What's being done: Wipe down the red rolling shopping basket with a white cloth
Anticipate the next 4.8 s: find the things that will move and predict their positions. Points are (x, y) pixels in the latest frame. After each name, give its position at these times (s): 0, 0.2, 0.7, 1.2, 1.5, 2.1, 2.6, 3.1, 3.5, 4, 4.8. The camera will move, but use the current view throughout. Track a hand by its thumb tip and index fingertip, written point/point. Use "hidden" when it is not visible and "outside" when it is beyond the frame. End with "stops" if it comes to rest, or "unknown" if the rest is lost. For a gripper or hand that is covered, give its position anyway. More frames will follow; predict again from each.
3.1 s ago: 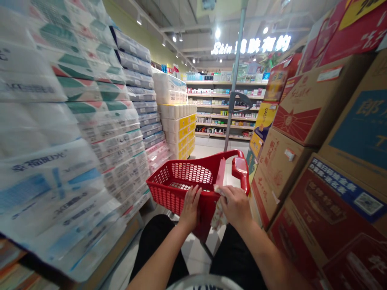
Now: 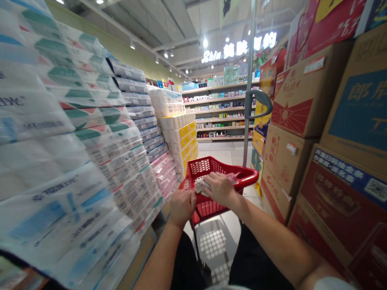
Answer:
left hand: (194, 193)/(194, 198) (191, 189)/(192, 195) (191, 187)/(191, 194) (190, 189)/(191, 195) (193, 190)/(193, 194) (195, 193)/(196, 192) (195, 192)/(196, 189) (193, 192)/(195, 190) stops
right hand: (202, 186)/(205, 185) (199, 185)/(201, 185) (198, 183)/(196, 181) (201, 184)/(201, 181) (201, 185)/(198, 182) (202, 188)/(197, 185) (202, 183)/(199, 180) (201, 184)/(199, 181) (198, 183)/(202, 183) (198, 184)/(197, 181) (199, 181)/(201, 179)

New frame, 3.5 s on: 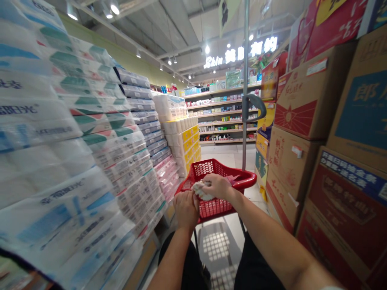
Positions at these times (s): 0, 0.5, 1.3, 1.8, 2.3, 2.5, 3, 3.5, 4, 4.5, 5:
white cloth: (202, 190) (200, 186) (201, 185) (204, 187) (204, 183) (204, 185) (205, 186) (213, 184) (211, 187) (214, 184) (213, 184)
left hand: (195, 196)/(196, 194) (193, 195)/(194, 193) (195, 195)/(195, 193) (196, 194)/(196, 191) (197, 193)/(196, 191) (197, 194)/(196, 191) (198, 195)/(198, 192) (210, 192)/(208, 178) (205, 190)/(208, 178) (215, 188)/(212, 180) (213, 186)/(210, 181)
right hand: (201, 187)/(205, 187) (201, 188)/(200, 185) (202, 185)/(204, 183) (204, 187)/(203, 185) (205, 184)/(206, 183) (205, 186)/(206, 185) (206, 189)/(206, 185) (209, 194)/(201, 177) (226, 181)/(221, 177) stops

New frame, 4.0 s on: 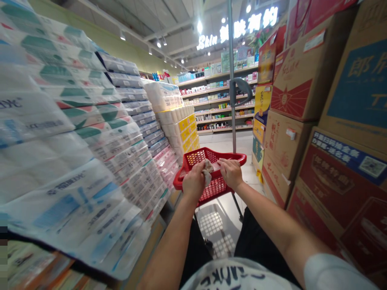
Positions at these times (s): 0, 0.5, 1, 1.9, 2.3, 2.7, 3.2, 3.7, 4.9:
red rolling shopping basket: (210, 173) (209, 173) (209, 173) (209, 173) (206, 172) stops
white cloth: (207, 172) (210, 169) (209, 169) (208, 170) (202, 173) (196, 173) (194, 171) (189, 175) (193, 179)
left hand: (202, 174)/(205, 163) (211, 172)/(208, 166) (209, 171)/(207, 166) (208, 173)/(205, 165) (201, 177)/(198, 168) (194, 178)/(192, 170) (197, 174)/(195, 169) (187, 175)/(186, 176) (192, 178)/(189, 174)
right hand: (221, 165)/(217, 162) (220, 165)/(216, 162) (221, 165)/(217, 162) (221, 165)/(217, 162) (217, 166)/(213, 162) (214, 169)/(210, 163) (213, 169)/(210, 163) (212, 170)/(208, 165) (216, 168)/(212, 163)

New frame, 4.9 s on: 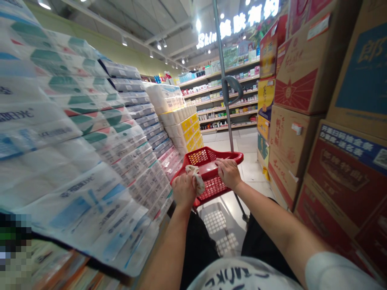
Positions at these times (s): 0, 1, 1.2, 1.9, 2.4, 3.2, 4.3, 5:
white cloth: (196, 178) (201, 180) (200, 175) (203, 179) (195, 182) (185, 185) (191, 181) (193, 180)
left hand: (195, 178)/(192, 174) (197, 174)/(195, 177) (201, 183)/(199, 176) (199, 174)/(196, 173) (191, 179)/(190, 178) (178, 179)/(182, 180) (193, 189)/(194, 182) (193, 183)/(191, 178)

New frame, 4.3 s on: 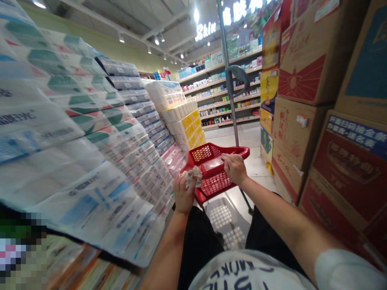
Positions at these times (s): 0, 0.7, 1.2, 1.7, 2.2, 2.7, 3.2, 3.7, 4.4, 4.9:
left hand: (196, 186)/(196, 178) (196, 179)/(194, 175) (199, 181)/(194, 174) (195, 179)/(193, 175) (197, 178)/(192, 173) (197, 185)/(195, 178) (192, 182)/(190, 176) (191, 176)/(189, 174) (189, 183)/(187, 176) (188, 183)/(187, 177)

